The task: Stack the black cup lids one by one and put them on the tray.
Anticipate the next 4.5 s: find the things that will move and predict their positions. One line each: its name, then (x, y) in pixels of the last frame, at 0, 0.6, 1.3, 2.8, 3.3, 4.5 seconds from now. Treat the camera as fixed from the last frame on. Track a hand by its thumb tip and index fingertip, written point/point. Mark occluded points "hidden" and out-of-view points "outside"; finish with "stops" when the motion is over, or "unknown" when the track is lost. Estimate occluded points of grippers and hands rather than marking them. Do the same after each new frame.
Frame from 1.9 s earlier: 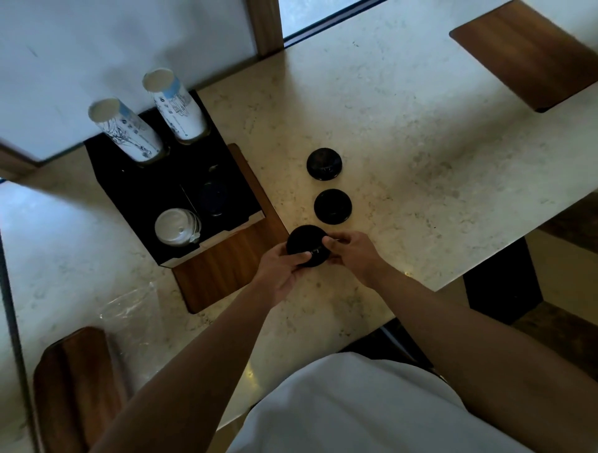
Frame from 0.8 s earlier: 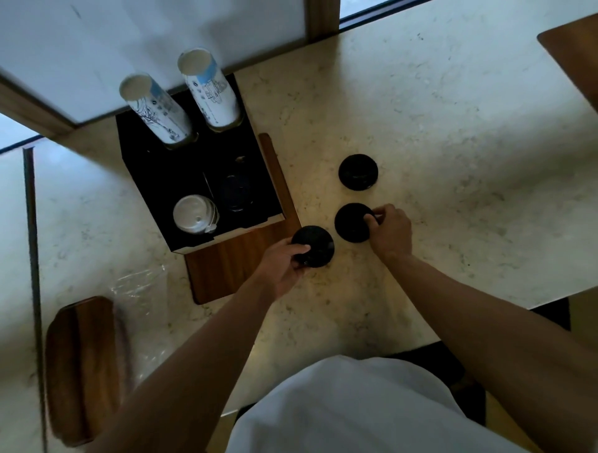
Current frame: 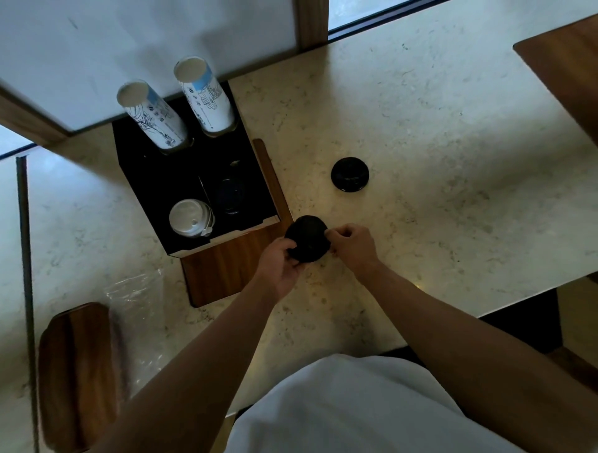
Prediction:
black cup lid: (305, 245) (290, 255) (291, 262) hidden hidden hidden
black cup lid: (309, 236) (300, 252) (304, 252) (300, 256) (308, 234) (303, 218)
left hand: (297, 247)/(300, 237) (281, 254)/(287, 247) (278, 257)/(285, 254) (296, 262)/(295, 256) (304, 248)/(301, 237) (302, 227)/(298, 221)
right hand: (327, 232)/(330, 239) (318, 245)/(314, 240) (323, 252)/(321, 244) (308, 250)/(309, 239) (345, 194)/(346, 191) (351, 178)/(346, 180)

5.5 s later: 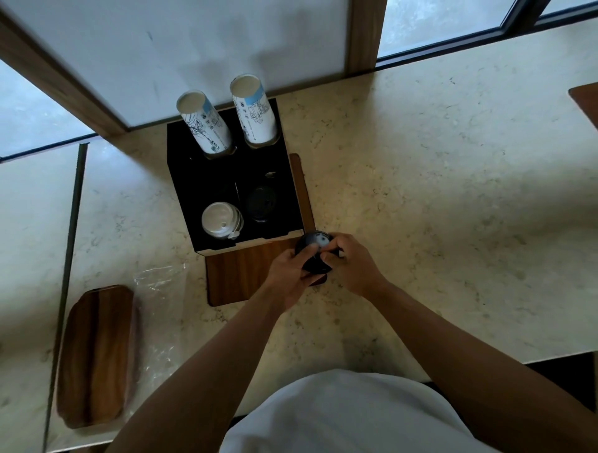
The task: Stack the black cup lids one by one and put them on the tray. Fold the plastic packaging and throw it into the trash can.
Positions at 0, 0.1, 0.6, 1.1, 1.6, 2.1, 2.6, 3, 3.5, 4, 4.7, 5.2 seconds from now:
black cup lid: (316, 251) (316, 253) (318, 251) (294, 233) (251, 202) (255, 193) (259, 198) (260, 198) (259, 198) (263, 201) stops
clear plastic packaging: (160, 332) (160, 332) (160, 332) (160, 332) (160, 332) (160, 332) (160, 332) (160, 332) (160, 332) (160, 332) (160, 332) (167, 351)
left hand: (314, 247)/(315, 249) (313, 253)/(313, 252) (305, 249)/(315, 248) (282, 237)/(280, 234) (242, 220)/(241, 220) (246, 214)/(254, 218) (257, 218)/(258, 225) (255, 215)/(257, 225) (252, 213)/(256, 226) (221, 215)/(235, 231) (130, 343)/(137, 344) (141, 377)/(138, 381)
right hand: (324, 255)/(324, 254) (322, 256)/(323, 246) (330, 245)/(328, 239) (310, 226)/(315, 222) (267, 184)/(266, 176) (265, 180)/(263, 174) (271, 185)/(267, 179) (270, 187)/(266, 179) (272, 183)/(273, 184) (270, 178)/(270, 185) (205, 292)/(209, 298) (172, 348)/(172, 351)

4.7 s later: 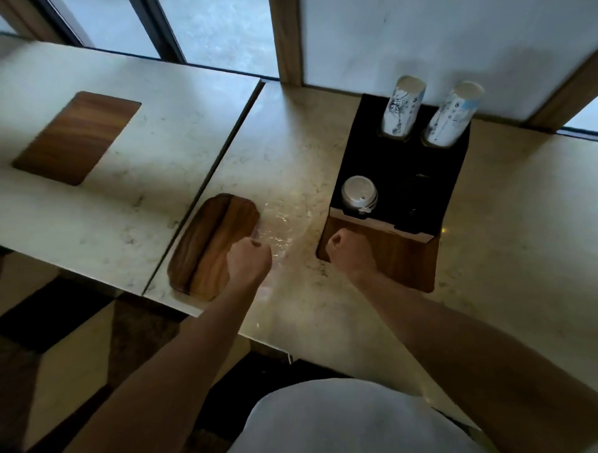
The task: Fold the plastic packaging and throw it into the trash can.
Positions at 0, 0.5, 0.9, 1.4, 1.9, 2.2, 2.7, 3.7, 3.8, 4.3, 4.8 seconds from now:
clear plastic packaging: (278, 250) (271, 273) (277, 280) (323, 266) (359, 242) (373, 246) (363, 258) (370, 267) (370, 266) (380, 266) (377, 268)
left hand: (260, 249)/(259, 252) (246, 280)/(240, 282) (259, 279)/(259, 285) (298, 270)/(305, 268) (324, 263)/(337, 254) (333, 276)/(351, 260) (354, 265)/(352, 266) (341, 277)/(356, 260) (340, 279)/(355, 262) (349, 293)/(365, 268) (373, 293)/(369, 260)
right hand: (333, 242)/(331, 249) (280, 272)/(280, 274) (292, 275)/(293, 279) (351, 270)/(343, 270) (385, 268)/(381, 259) (395, 285)/(387, 266) (392, 276)/(386, 284) (393, 287)/(382, 270) (395, 288)/(388, 271) (403, 283)/(408, 277) (406, 285)/(398, 284)

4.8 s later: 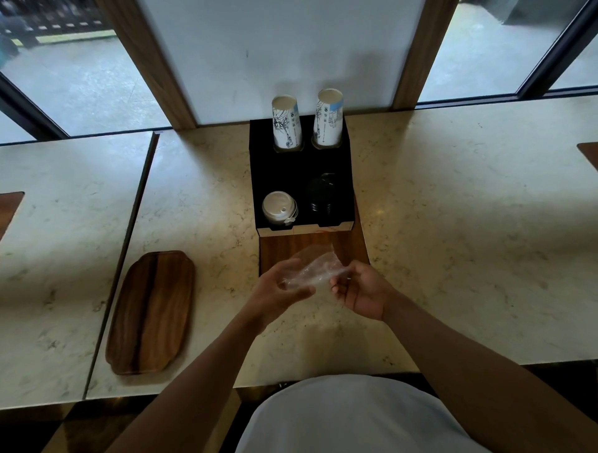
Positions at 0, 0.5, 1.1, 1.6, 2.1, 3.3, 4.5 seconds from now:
clear plastic packaging: (314, 268) (313, 286) (306, 276) (307, 278) (313, 302) (310, 279) (313, 291)
left hand: (314, 291)/(303, 263) (303, 291)/(306, 283) (290, 270)/(296, 274) (291, 276)/(289, 280) (307, 294)/(299, 286) (296, 290)/(304, 274) (310, 306)/(308, 280)
right hand: (341, 273)/(334, 275) (322, 274)/(318, 277) (318, 265)/(317, 267) (320, 267)/(322, 269) (317, 278)/(318, 278) (327, 280)/(314, 273) (322, 302)/(315, 279)

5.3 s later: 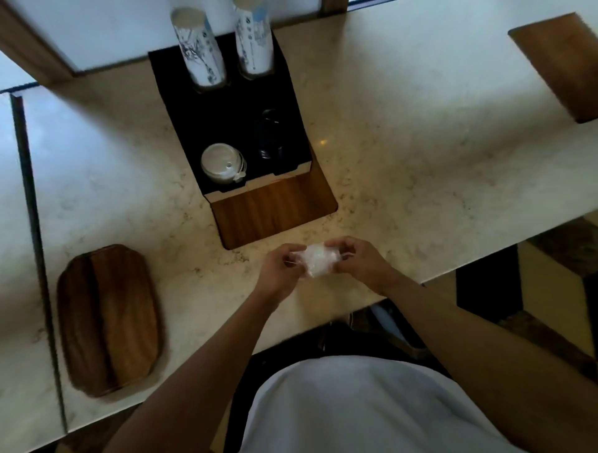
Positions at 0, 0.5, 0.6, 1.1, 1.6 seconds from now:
clear plastic packaging: (318, 260) (359, 270) (386, 276) (487, 313) (449, 319)
left hand: (303, 269)/(304, 249) (346, 283)/(350, 265) (368, 289)/(376, 272) (469, 314)/(479, 304) (435, 311)/(439, 308)
right hand: (331, 269)/(325, 247) (376, 278)/(375, 260) (400, 284)/(399, 266) (494, 329)/(500, 312) (455, 333)/(460, 323)

